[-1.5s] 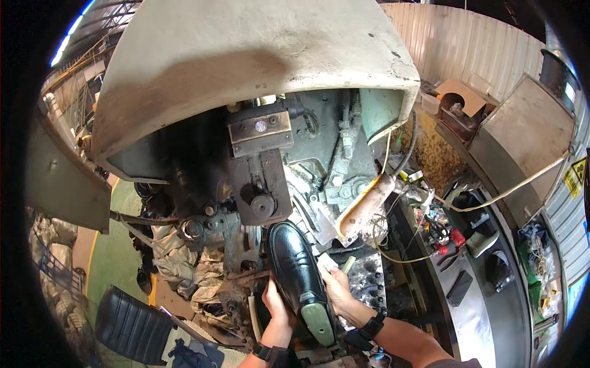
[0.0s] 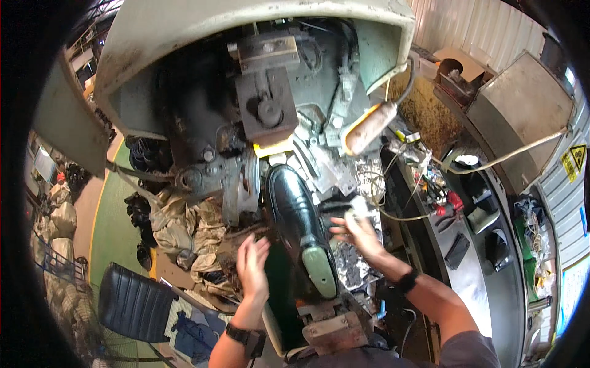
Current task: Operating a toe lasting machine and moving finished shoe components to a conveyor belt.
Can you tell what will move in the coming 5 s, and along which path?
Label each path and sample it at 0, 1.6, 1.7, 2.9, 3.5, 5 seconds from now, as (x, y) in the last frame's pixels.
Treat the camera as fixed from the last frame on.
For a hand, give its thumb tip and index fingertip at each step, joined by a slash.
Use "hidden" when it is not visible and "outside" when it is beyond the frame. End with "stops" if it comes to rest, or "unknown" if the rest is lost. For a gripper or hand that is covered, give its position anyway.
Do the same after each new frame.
black leather shoe on a green last: (300, 225) (311, 225) (311, 229) (311, 242) (325, 258) (328, 302)
left hand: (247, 245)/(252, 238) (345, 252)/(297, 232) (342, 253)/(296, 232) (325, 252)/(285, 230) (315, 240)/(299, 215) (323, 286)/(310, 257)
right hand: (349, 218)/(343, 220) (354, 253)/(364, 252) (353, 253)/(363, 253) (347, 252)/(352, 250) (348, 255)/(355, 255) (357, 348)/(380, 316)

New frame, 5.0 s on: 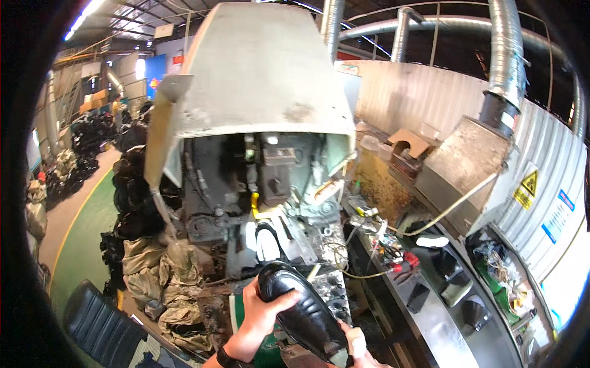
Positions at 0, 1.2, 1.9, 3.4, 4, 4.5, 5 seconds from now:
black leather shoe on a green last: (302, 311) outside outside outside outside outside hidden
black leather shoe upper: (475, 314) (475, 314) (475, 366) (459, 349) (456, 357) (460, 350) (418, 333)
pale green shoe last: (456, 292) (456, 292) (460, 300) outside outside outside outside
left hand: (298, 293)/(288, 276) (376, 349)/(379, 344) (448, 319)/(448, 298) (456, 334)/(450, 335) (452, 349)/(443, 339) (452, 335)/(442, 335) (404, 290)/(395, 293)
right hand: (330, 362)/(345, 323) (474, 351)/(472, 354) outside outside outside outside (419, 334)/(418, 336)

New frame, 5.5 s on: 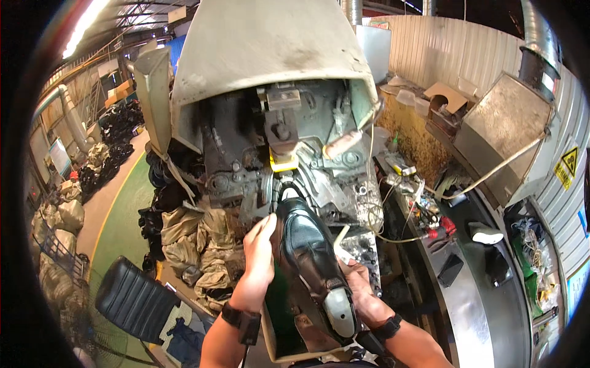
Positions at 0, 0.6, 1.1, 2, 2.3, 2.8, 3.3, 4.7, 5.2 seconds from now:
black leather shoe upper: (307, 253) (291, 208) (296, 219) (297, 211) stops
pale green shoe last: (339, 311) (305, 253) (308, 265) (307, 259) stops
black leather shoe upper: (497, 267) (497, 267) (497, 267) (497, 267) (497, 267) (497, 267) (497, 267) (517, 319) (493, 349)
pale green shoe last: (485, 234) (485, 234) (485, 234) (485, 234) (485, 234) (485, 234) (485, 234) (485, 234) (497, 263)
left hand: (272, 221)/(280, 219) (277, 237)/(288, 233) (281, 243)/(288, 241) (235, 278)/(232, 278) (221, 302)/(224, 304) (246, 303)/(245, 312) (248, 288)/(252, 299) (468, 291)/(464, 289) (476, 277)/(481, 259)
right hand: (338, 258)/(333, 257) (317, 232)/(314, 232) (319, 230)/(315, 231) (370, 248)/(376, 246) (399, 272)/(405, 268) (406, 299)/(402, 302) (411, 322)/(411, 322) (501, 346)/(501, 344) outside

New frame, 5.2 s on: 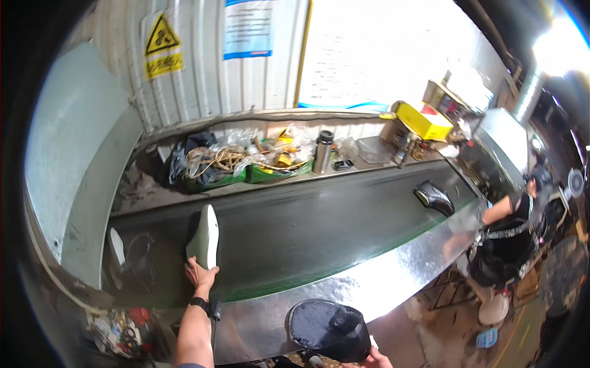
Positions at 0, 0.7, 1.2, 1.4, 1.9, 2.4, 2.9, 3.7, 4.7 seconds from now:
black leather shoe upper: (329, 330) (337, 298) (290, 327) (290, 324) (303, 337) (286, 350) outside hidden hidden
pale green shoe last: (204, 238) (283, 318) (319, 343) (314, 341) (333, 357) outside outside hidden hidden
left hand: (215, 269)/(193, 256) (323, 352)/(322, 347) (259, 283)/(257, 288) (254, 283)/(252, 292) (282, 311)/(261, 310) (257, 319)/(253, 321) outside unknown
right hand: (371, 350)/(362, 344) (382, 306)/(373, 303) (318, 361)/(328, 339) (311, 359)/(327, 319) (333, 367)/(332, 340) (337, 361)/(326, 333) outside unknown

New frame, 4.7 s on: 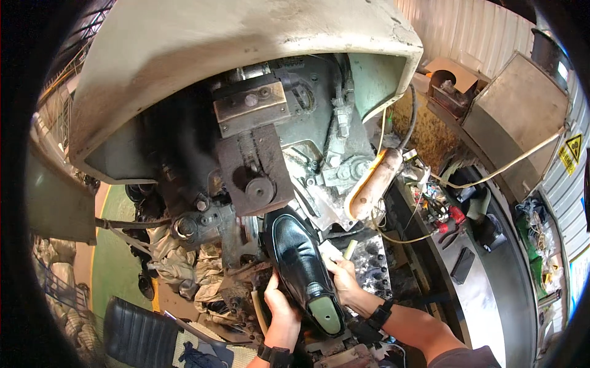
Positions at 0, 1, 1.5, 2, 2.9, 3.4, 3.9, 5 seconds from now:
black leather shoe upper: hidden hidden hidden hidden outside (474, 355) (512, 361) hidden
pale green shoe last: (324, 315) (326, 316) (326, 316) (326, 316) (326, 316) (326, 316) hidden (333, 288)
left hand: (275, 268)/(290, 260) (235, 305)/(238, 305) (268, 346)/(264, 341) (310, 319)/(295, 318) (210, 355)/(220, 338) (426, 324)/(425, 320) (406, 366)/(399, 361) outside
right hand: (323, 256)/(317, 252) (383, 262)/(381, 258) (390, 302)/(393, 301) (402, 289)/(405, 283) outside (471, 358)/(489, 337) (522, 351)/(521, 349) (321, 301)/(351, 259)

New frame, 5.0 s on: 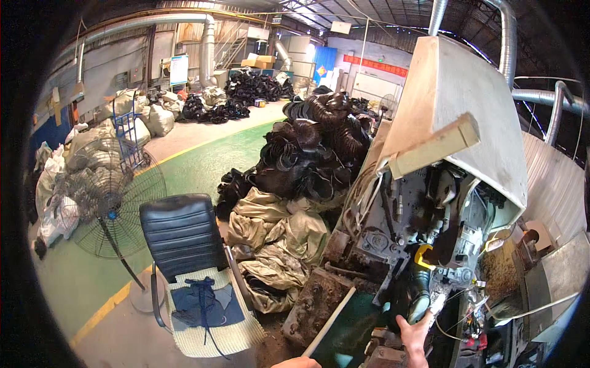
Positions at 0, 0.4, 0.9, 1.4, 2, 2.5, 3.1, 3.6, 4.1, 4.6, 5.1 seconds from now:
black leather shoe upper: (417, 283) (418, 284) (422, 338) outside hidden hidden hidden hidden hidden hidden hidden
pale green shoe last: (419, 309) (417, 310) outside hidden hidden hidden hidden hidden hidden hidden hidden
left hand: outside (352, 360)/(360, 352) (419, 312)/(415, 294) outside outside outside outside outside unknown
right hand: (398, 318)/(433, 302) (400, 317)/(436, 301) outside/(439, 359) unknown

